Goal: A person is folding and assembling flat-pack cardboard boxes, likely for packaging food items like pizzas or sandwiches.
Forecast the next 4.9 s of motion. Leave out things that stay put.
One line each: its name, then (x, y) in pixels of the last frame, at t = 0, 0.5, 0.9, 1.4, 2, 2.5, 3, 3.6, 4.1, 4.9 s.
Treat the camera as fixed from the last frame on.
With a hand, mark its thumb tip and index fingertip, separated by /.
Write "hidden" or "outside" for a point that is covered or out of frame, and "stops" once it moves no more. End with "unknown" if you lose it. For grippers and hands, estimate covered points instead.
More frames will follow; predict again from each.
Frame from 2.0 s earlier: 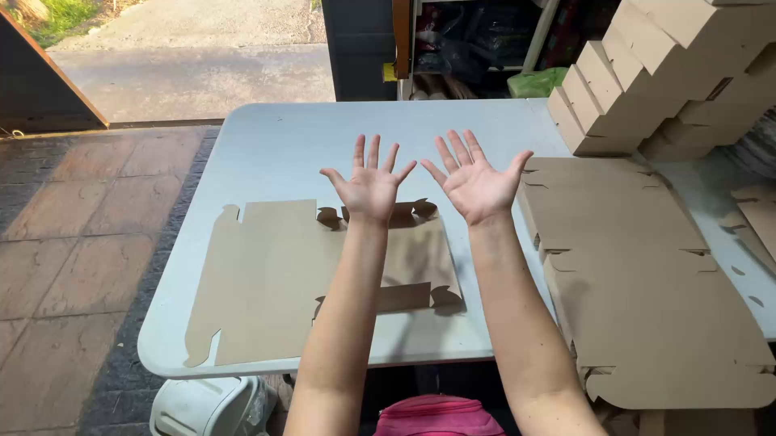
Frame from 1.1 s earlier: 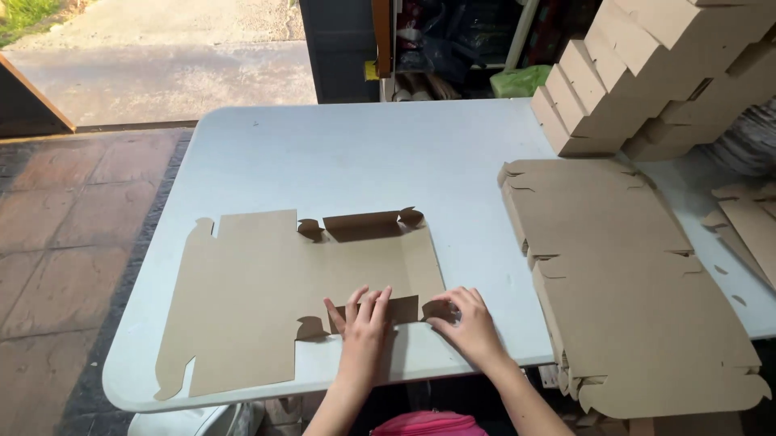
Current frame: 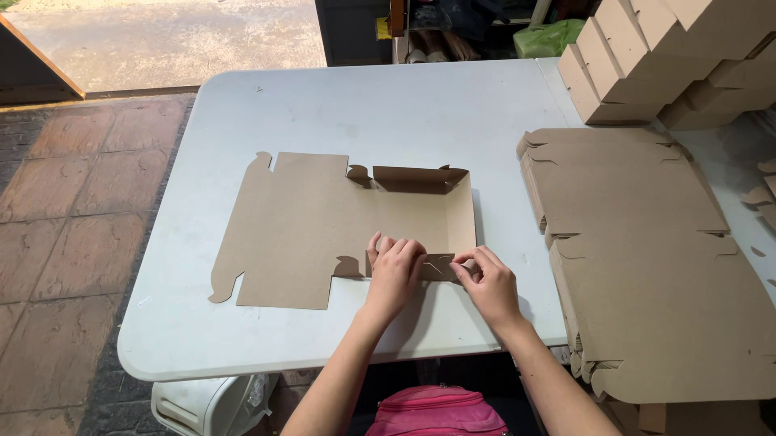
brown cardboard clamshell box: (346, 226) (338, 235) (338, 235) (338, 235) (346, 228) (352, 230) (349, 232) (382, 209) (449, 175) (399, 214)
left hand: (423, 257)/(422, 258) (447, 159)/(414, 78) (421, 137)/(388, 62) (283, 131)/(342, 86) (425, 263)/(416, 262) (428, 264)/(426, 263) (427, 268)/(423, 265) (407, 247)/(406, 243) (373, 167)/(366, 163) (381, 309)/(377, 304)
right hand: (454, 264)/(458, 263) (426, 193)/(483, 85) (532, 153)/(500, 72) (608, 145)/(530, 102) (466, 275)/(465, 271) (453, 270)/(450, 267) (452, 267)/(454, 266) (496, 221)/(533, 147) (504, 219)/(524, 186) (397, 300)/(387, 263)

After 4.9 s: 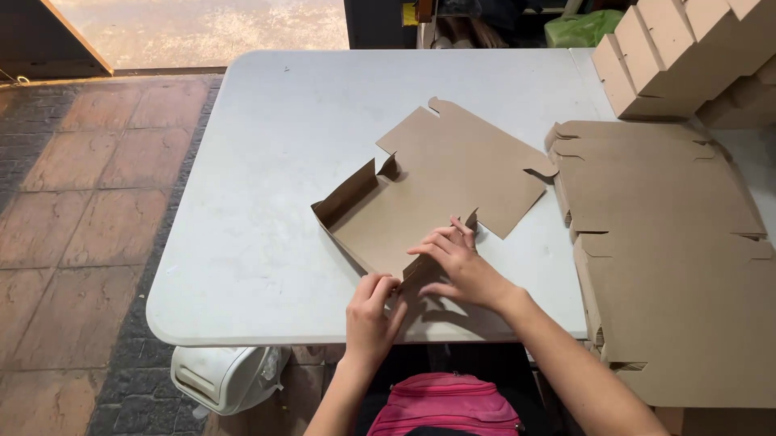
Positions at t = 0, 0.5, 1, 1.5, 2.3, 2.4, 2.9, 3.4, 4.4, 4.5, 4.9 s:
brown cardboard clamshell box: (427, 200) (423, 202) (423, 200) (402, 207) (401, 209) (402, 208) (402, 228) stops
left hand: (403, 294)/(400, 288) (392, 293)/(394, 295) (390, 286)/(390, 293) (360, 282)/(358, 253) (484, 251)/(492, 229) (482, 249)/(493, 229) (469, 351)/(481, 285) (454, 310)/(441, 306) (492, 344)/(481, 288) (493, 342)/(482, 288) (497, 332)/(491, 285)
right hand: (418, 286)/(411, 249) (416, 269)/(418, 266) (407, 274)/(408, 275) (473, 243)/(475, 227) (523, 230)/(522, 210) (508, 237)/(508, 215) (485, 329)/(487, 281) (488, 312)/(482, 304) (512, 272)/(516, 255) (532, 279)/(538, 269) (522, 337)/(512, 298)

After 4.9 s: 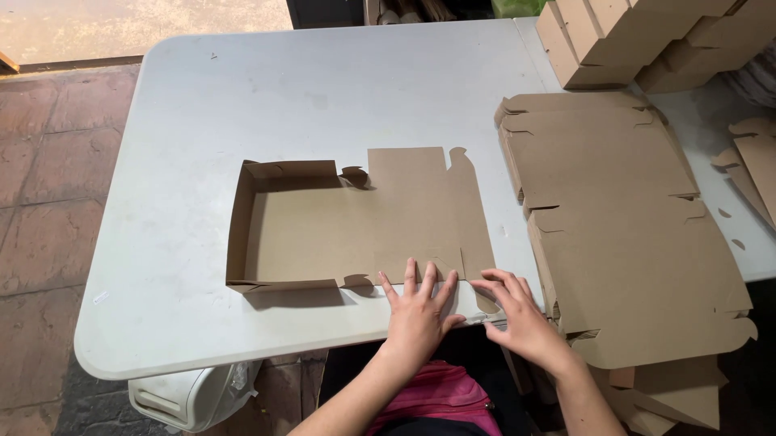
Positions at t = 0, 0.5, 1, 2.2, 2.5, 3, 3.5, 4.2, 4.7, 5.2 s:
left hand: (463, 318)/(454, 273) (461, 323)/(453, 278) (460, 322)/(453, 278) (463, 321)/(454, 274) (462, 321)/(454, 274) (463, 320)/(454, 275) (463, 320)/(453, 274) (463, 321)/(453, 275) (461, 321)/(452, 274) (449, 264)/(436, 258)
right hand: (487, 321)/(475, 283) (486, 326)/(478, 291) (475, 261)/(486, 252) (462, 175)/(473, 152) (463, 171)/(466, 150) (450, 182)/(467, 185) (398, 172)/(404, 144) (405, 202)/(392, 167) (403, 204)/(397, 180) (486, 292)/(488, 278)

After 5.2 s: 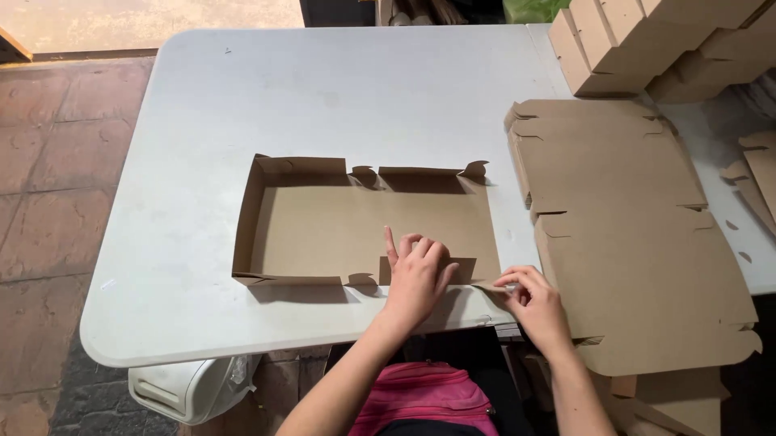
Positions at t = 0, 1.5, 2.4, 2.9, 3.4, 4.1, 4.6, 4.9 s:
brown cardboard clamshell box: (365, 226) (364, 233) (405, 209) (361, 197) (367, 189) (407, 198) stops
left hand: (457, 266)/(444, 259) (454, 273)/(446, 278) (296, 187)/(319, 197) (376, 308)/(362, 299) (333, 303)/(332, 301) (354, 291)/(354, 292) (362, 286)/(361, 286) (367, 284)/(354, 266)
right hand: (493, 296)/(495, 282) (467, 284)/(476, 280) (480, 274)/(483, 239) (390, 287)/(371, 253) (362, 259)/(372, 258) (377, 265)/(363, 246) (375, 270)/(361, 249) (385, 258)/(378, 253)

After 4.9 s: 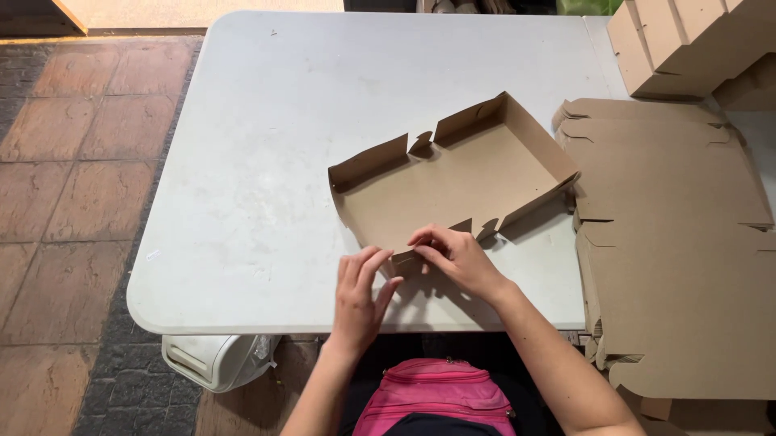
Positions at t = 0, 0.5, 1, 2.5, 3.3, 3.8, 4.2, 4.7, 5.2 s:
brown cardboard clamshell box: (449, 189) (441, 175) (426, 170) (441, 200) (456, 186) (447, 178) (437, 175) (423, 174) (422, 173)
left hand: (398, 275)/(388, 256) (408, 263)/(393, 252) (409, 261)/(396, 251) (401, 253)/(391, 254) (421, 241)/(418, 247) (422, 237)/(419, 242) stops
right hand: (418, 250)/(411, 244) (467, 277)/(490, 267) (472, 263)/(489, 254) (458, 270)/(462, 245) (470, 245)/(468, 238) (456, 241)/(454, 242) (449, 246)/(447, 246) (443, 256)/(436, 247) (434, 240)/(435, 233)

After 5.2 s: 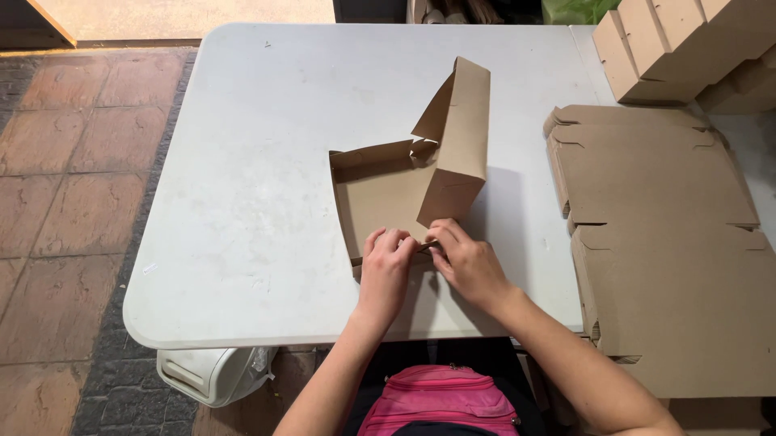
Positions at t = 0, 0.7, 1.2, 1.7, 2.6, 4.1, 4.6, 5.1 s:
brown cardboard clamshell box: (418, 184) (450, 194) (449, 198) (417, 175) (423, 189) (446, 186) (450, 186) (434, 175)
left hand: (416, 249)/(414, 250) (362, 220)/(375, 199) (377, 210)/(382, 190) (414, 234)/(406, 227) (404, 250)/(404, 260) (404, 261)/(420, 257) (409, 262)/(422, 259) (377, 203)/(324, 155)
right hand: (432, 251)/(432, 244) (520, 197)/(522, 216) (521, 198)/(514, 198) (447, 247)/(447, 217) (440, 247)/(431, 237) (425, 265)/(436, 238) (426, 265)/(441, 237) (474, 186)/(489, 154)

